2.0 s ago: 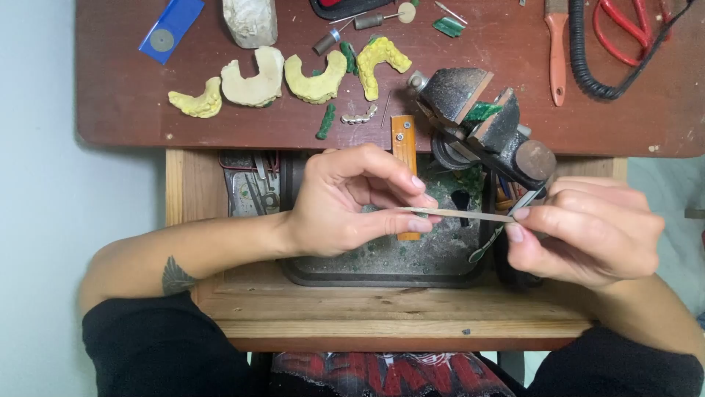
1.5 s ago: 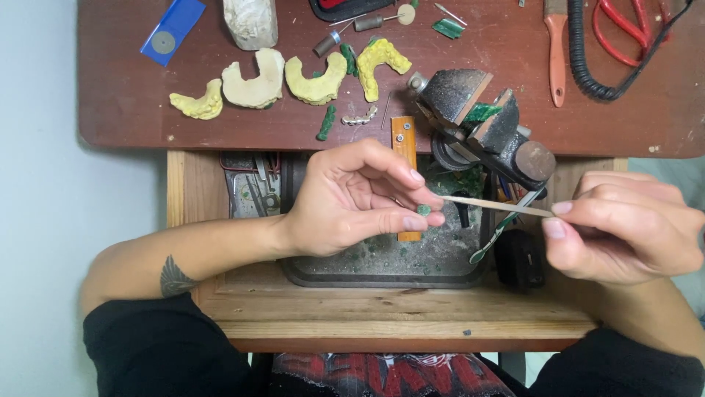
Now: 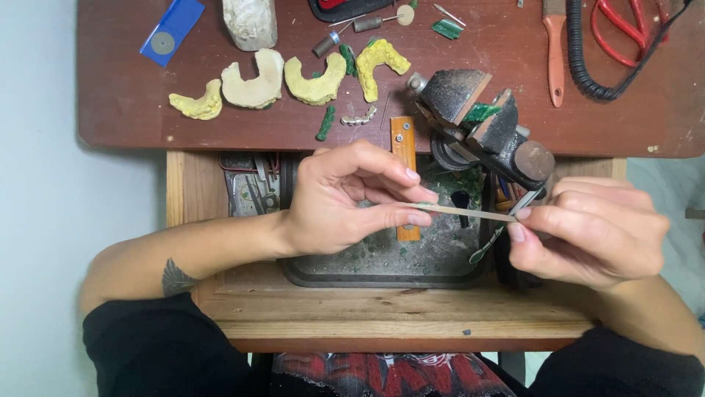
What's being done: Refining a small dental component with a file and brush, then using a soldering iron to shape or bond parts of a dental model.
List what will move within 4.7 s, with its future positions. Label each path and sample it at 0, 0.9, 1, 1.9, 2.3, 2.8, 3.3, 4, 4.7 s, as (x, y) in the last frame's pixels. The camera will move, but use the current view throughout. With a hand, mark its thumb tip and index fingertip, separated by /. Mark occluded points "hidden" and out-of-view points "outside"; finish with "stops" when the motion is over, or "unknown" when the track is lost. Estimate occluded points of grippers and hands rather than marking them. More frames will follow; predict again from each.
thin metal needle file: (474, 213) (501, 202) (504, 196) (470, 220) (467, 220) (465, 220) (462, 217) (499, 208) (466, 218)
small green wax dental piece: (423, 205) (417, 205) (416, 203) (409, 212) (408, 216) (409, 217) (409, 217) (413, 202) (415, 219)
left hand: (421, 223)/(414, 183) (424, 223)/(416, 199) (422, 223)/(416, 199) (420, 236)/(394, 207) (420, 236)/(391, 213) (419, 236)/(391, 213) (419, 237)/(389, 210) (418, 226)/(409, 208) (418, 239)/(381, 200)
right hand: (513, 215)/(528, 212) (547, 207)/(560, 201) (552, 203)/(567, 196) (509, 220)/(523, 212) (508, 220)/(522, 215) (504, 225)/(520, 217) (502, 223)/(519, 215) (542, 210)/(556, 202) (507, 223)/(521, 215)

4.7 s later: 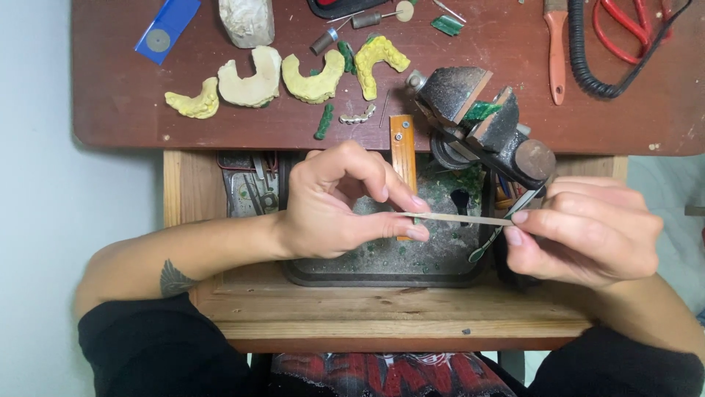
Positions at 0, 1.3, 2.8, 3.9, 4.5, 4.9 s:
thin metal needle file: (467, 218) (464, 217) (464, 217) (472, 222) (484, 221) (476, 219)
left hand: (419, 240)/(381, 200) (427, 235)/(394, 204) (421, 226)/(404, 187) (426, 234)/(403, 173) (426, 231)/(403, 153) (427, 229)/(406, 148)
right hand: (509, 223)/(523, 215) (506, 220)/(520, 215) (507, 225)/(519, 214) (512, 224)/(526, 218) (524, 220)/(537, 212) (519, 223)/(530, 214)

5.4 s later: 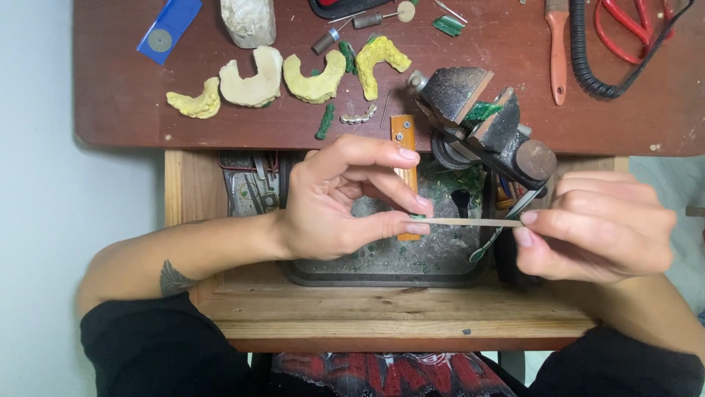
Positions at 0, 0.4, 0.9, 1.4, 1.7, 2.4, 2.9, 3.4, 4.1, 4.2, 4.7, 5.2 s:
thin metal needle file: (479, 222) (476, 223) (470, 220) (462, 221) (499, 211) (461, 215) (460, 213) (467, 216) (504, 197) (501, 196) (494, 204) (474, 212)
small green wax dental piece: (416, 216) (416, 220) (417, 219) (419, 220) (416, 213) (416, 217) (417, 214) (418, 212) (415, 200) stops
left hand: (420, 229)/(410, 161) (416, 230)/(405, 160) (419, 231)/(405, 156) (426, 238)/(414, 159) (422, 240)/(410, 168) (430, 234)/(414, 175) (430, 230)/(419, 169) (431, 226)/(422, 170) (424, 222)/(411, 198) (419, 219)/(405, 198) (415, 215)/(405, 200) (416, 223)/(399, 207)
right hand: (517, 225)/(531, 215) (515, 221)/(529, 216) (509, 224)/(524, 216) (500, 225)/(515, 217) (543, 212)/(558, 206) (504, 218)/(518, 212) (505, 216)/(518, 212) (509, 215)/(525, 214) (552, 201)/(565, 195) (550, 200)/(563, 194) (536, 207)/(551, 199) (518, 215)/(530, 209)

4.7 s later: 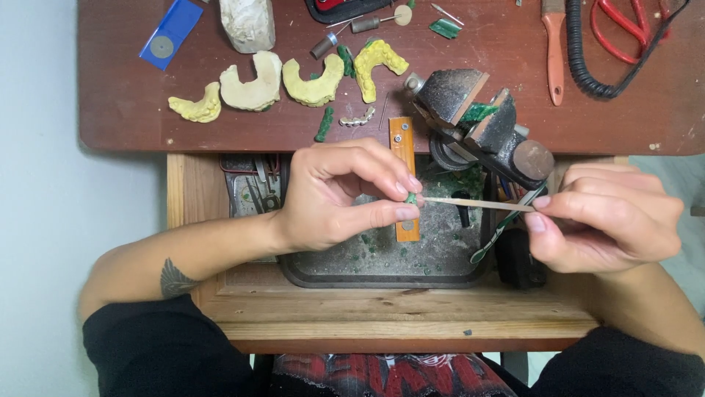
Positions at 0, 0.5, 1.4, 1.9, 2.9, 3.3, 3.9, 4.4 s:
thin metal needle file: (491, 204) (472, 212) (470, 223) (469, 222) (471, 210) (468, 215) (472, 219) (489, 210)
small green wax dental piece: (411, 198) (411, 201) (415, 218) (415, 217) (416, 203) (416, 207) stops
left hand: (413, 215)/(402, 200) (414, 223)/(396, 208) (419, 235)/(395, 193) (422, 233)/(398, 199) (417, 220)/(398, 197) stops
right hand: (534, 207)/(548, 199) (515, 214)/(528, 208) (509, 223)/(522, 217) (510, 222)/(521, 214) (512, 216)/(526, 210) (512, 219)/(524, 212) (514, 222)/(528, 216) (526, 216)/(543, 208)

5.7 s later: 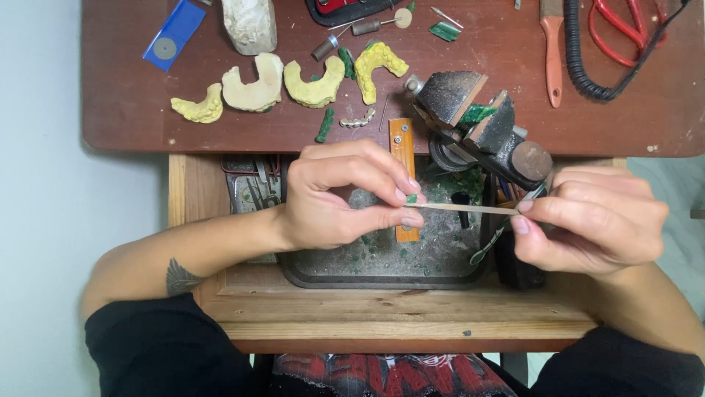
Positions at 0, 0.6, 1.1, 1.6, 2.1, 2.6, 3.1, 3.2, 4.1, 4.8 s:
left hand: (420, 223)/(400, 205) (428, 225)/(418, 180) (425, 220)/(419, 173) (428, 209)/(425, 165) (427, 204)/(426, 165) (428, 213)/(423, 169) (425, 220)/(422, 162) (425, 217)/(420, 159) (428, 225)/(426, 173) (425, 227)/(423, 169)
right hand: (517, 209)/(529, 203) (506, 210)/(516, 204) (505, 208)/(517, 205) (506, 204)/(523, 206) (508, 207)/(523, 206) (499, 211)/(514, 210) (503, 210)/(516, 204) (513, 209)/(530, 206) stops

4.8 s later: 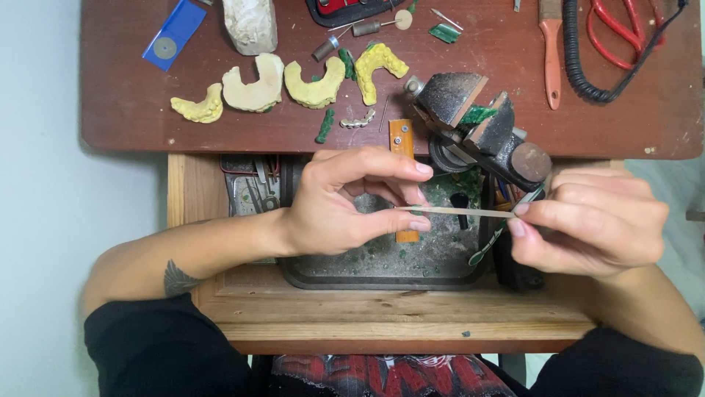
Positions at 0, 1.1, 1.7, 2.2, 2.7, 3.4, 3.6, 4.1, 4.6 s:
thin metal needle file: (469, 212) (463, 210) (462, 207) (460, 209) (500, 195) (470, 215) (468, 210) (465, 214) (465, 215)
left hand: (425, 228)/(425, 172) (427, 226)/(428, 171) (425, 223)/(426, 167) (426, 223)/(427, 170) (421, 217)/(417, 195) (409, 215)/(388, 205) (424, 220)/(386, 213) (425, 226)/(381, 219) (425, 232)/(380, 221)
right hand: (512, 213)/(524, 207) (503, 212)/(518, 211) (502, 214)/(516, 211) (499, 216)/(514, 213) (548, 201)/(561, 196) (512, 219)/(528, 213) stops

